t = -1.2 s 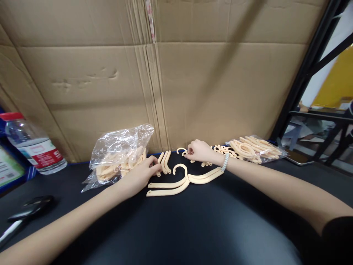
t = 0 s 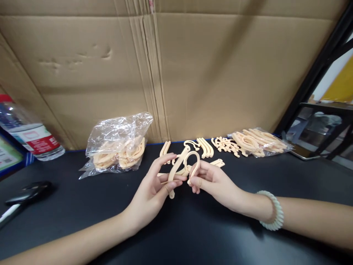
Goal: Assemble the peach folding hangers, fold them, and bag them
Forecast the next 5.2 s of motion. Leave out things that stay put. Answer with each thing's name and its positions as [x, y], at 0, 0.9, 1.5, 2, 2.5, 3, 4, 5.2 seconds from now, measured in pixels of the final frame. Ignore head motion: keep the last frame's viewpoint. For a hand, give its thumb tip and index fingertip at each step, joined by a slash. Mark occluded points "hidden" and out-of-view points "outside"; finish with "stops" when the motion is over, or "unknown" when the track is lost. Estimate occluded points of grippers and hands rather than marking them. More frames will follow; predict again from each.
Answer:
peach hanger arm: [175, 168] [162, 179] [161, 184] [162, 180] [162, 174] [162, 173] [159, 170] [160, 173]
peach hanger hook: [196, 158] [190, 159] [192, 160] [192, 162] [191, 161] [185, 156] [201, 160] [171, 165]
peach hanger arm: [202, 147] [202, 147] [202, 147] [202, 147] [202, 147] [202, 147] [205, 140] [193, 148]
left hand: [181, 181]/[177, 158] [179, 184]/[180, 186] [182, 188]/[182, 192] [184, 188]/[182, 190] [182, 184]/[175, 182] [181, 179]/[172, 178] [177, 174]/[169, 175] [185, 186]/[173, 175]
right hand: [188, 181]/[194, 180] [188, 182]/[186, 183] [188, 185]/[192, 186] [188, 186]/[193, 188] [187, 182]/[191, 186] [203, 155]/[199, 155] [211, 146]/[208, 142] [198, 165]/[200, 157]

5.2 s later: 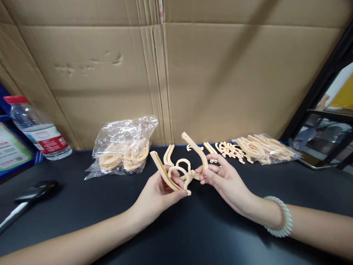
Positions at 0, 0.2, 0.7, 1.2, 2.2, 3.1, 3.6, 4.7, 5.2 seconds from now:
peach hanger arm: [165, 177] [165, 180] [163, 181] [165, 186] [166, 188] [163, 183] [164, 176] [166, 214] [168, 212]
peach hanger hook: [180, 169] [181, 175] [179, 176] hidden hidden [177, 181] [183, 164] [181, 191] [182, 189]
peach hanger arm: [200, 152] [210, 157] [188, 167] [210, 172] [203, 171] [204, 179] [210, 173] [212, 204] [209, 208]
left hand: [190, 191]/[178, 179] [191, 194]/[184, 192] [189, 191]/[185, 192] [189, 195]/[190, 194] [190, 197]/[192, 197] [188, 195]/[187, 196] [189, 185]/[181, 173] [166, 178]/[163, 173] [177, 193]/[180, 197]
right hand: [204, 170]/[206, 162] [203, 172]/[203, 170] [197, 184]/[199, 183] [196, 186]/[198, 182] [193, 189]/[190, 188] [192, 199]/[194, 196] [192, 188]/[199, 187] [211, 168]/[216, 177] [197, 211]/[201, 214]

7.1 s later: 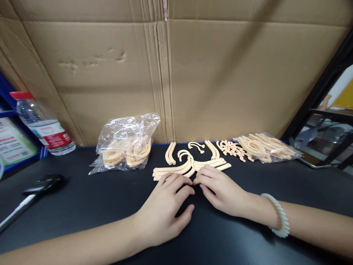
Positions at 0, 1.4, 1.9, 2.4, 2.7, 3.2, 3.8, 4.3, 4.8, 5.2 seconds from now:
peach hanger arm: [167, 153] [167, 153] [167, 153] [167, 153] [167, 153] [167, 153] [167, 153] [163, 154] [170, 152] [175, 176]
left hand: [190, 205]/[198, 197] [192, 206]/[198, 198] [191, 208]/[198, 199] [193, 213]/[198, 199] [193, 215]/[197, 201] [192, 211]/[195, 202] [158, 160]/[171, 160] [161, 160]/[165, 163] [171, 156]/[179, 152] [189, 182]/[190, 178]
right hand: [204, 184]/[194, 188] [202, 186]/[194, 191] [202, 187]/[195, 192] [202, 186]/[195, 192] [202, 186]/[196, 192] [202, 188]/[201, 189] [208, 147]/[209, 152] [203, 141]/[202, 145] [205, 140]/[205, 146] [200, 151]/[203, 153]

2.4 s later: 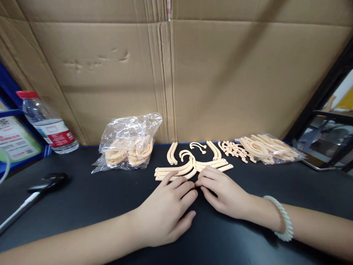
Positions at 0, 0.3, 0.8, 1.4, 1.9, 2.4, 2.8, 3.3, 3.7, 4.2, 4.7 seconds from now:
peach hanger arm: [169, 153] [169, 153] [169, 153] [169, 153] [165, 154] [173, 152] [179, 175] [187, 190] [182, 180] [174, 176] [176, 182]
peach hanger hook: [197, 146] [197, 146] [197, 146] [197, 146] [197, 146] [197, 146] [198, 146] [206, 128] [208, 138] [209, 154] [205, 155]
left hand: [195, 213]/[200, 200] [195, 215]/[199, 201] [194, 211]/[197, 202] [160, 160]/[173, 160] [163, 160]/[167, 163] [173, 156]/[181, 152] [192, 182]/[193, 178] [197, 192]/[191, 183] [190, 183]/[188, 180] [180, 178]/[180, 177] [183, 182]/[183, 184]
right hand: [204, 187]/[197, 193] [204, 186]/[197, 192] [204, 188]/[203, 189] [210, 148]/[211, 152] [205, 141]/[204, 145] [206, 140]/[206, 147] [202, 151]/[204, 153] [209, 137]/[211, 138] [205, 159]/[207, 159] [200, 175]/[199, 176] [200, 173]/[200, 178]

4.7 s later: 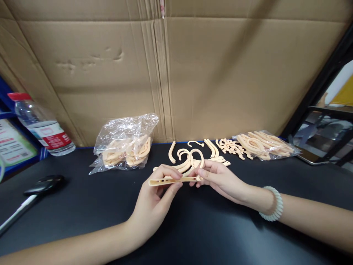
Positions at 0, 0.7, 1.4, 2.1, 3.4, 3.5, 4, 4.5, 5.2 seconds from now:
peach hanger arm: [173, 180] [176, 185] [175, 181] [169, 173] [167, 171] [166, 171] [164, 174] [163, 178] [162, 182]
peach hanger hook: [200, 153] [201, 155] [204, 159] [185, 162] [199, 163] [199, 163] [194, 168] [185, 174] [184, 179]
peach hanger arm: [211, 148] [211, 148] [211, 148] [211, 148] [215, 136] [216, 134] [199, 149] [204, 159] [204, 163]
left hand: [180, 180]/[180, 182] [185, 186]/[182, 188] [184, 182]/[181, 184] [192, 184]/[186, 182] [190, 178]/[184, 181] [190, 179]/[183, 181] [191, 185]/[184, 182] [191, 187]/[188, 188] [195, 190]/[192, 191]
right hand: [197, 171]/[197, 176] [195, 173]/[201, 176] [195, 174]/[200, 177] [195, 173]/[196, 169] [221, 131]/[215, 133] [222, 127]/[219, 129] [204, 157]/[204, 146] [195, 180]/[194, 173] [193, 182]/[189, 176]

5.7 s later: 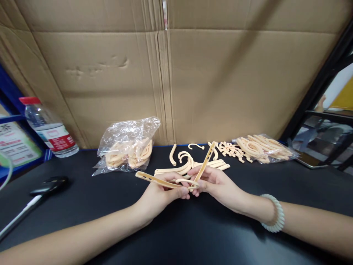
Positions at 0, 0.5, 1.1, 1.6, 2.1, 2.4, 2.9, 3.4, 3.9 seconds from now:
peach hanger arm: [163, 183] [161, 179] [164, 181] [164, 183] [164, 181] [166, 176] [160, 172] [165, 195] [163, 198]
peach hanger hook: [187, 180] [181, 179] [183, 176] [180, 177] [182, 178] [183, 169] [178, 157] [186, 177] [188, 180]
peach hanger arm: [204, 166] [201, 168] [201, 166] [200, 167] [204, 174] [205, 171] [211, 167] [198, 191] [195, 200]
left hand: [194, 190]/[193, 191] [192, 185]/[189, 184] [195, 190]/[187, 191] [194, 195]/[188, 192] [195, 194]/[186, 192] [195, 188]/[184, 187] [176, 168]/[168, 171] [168, 168]/[157, 153] [172, 185]/[180, 182]
right hand: [194, 183]/[189, 175] [192, 188]/[188, 181] [194, 182]/[189, 174] [193, 184]/[190, 177] [194, 193]/[193, 187] [192, 190]/[193, 185] [207, 163]/[209, 165] [206, 179]/[203, 183] [194, 202]/[191, 205]

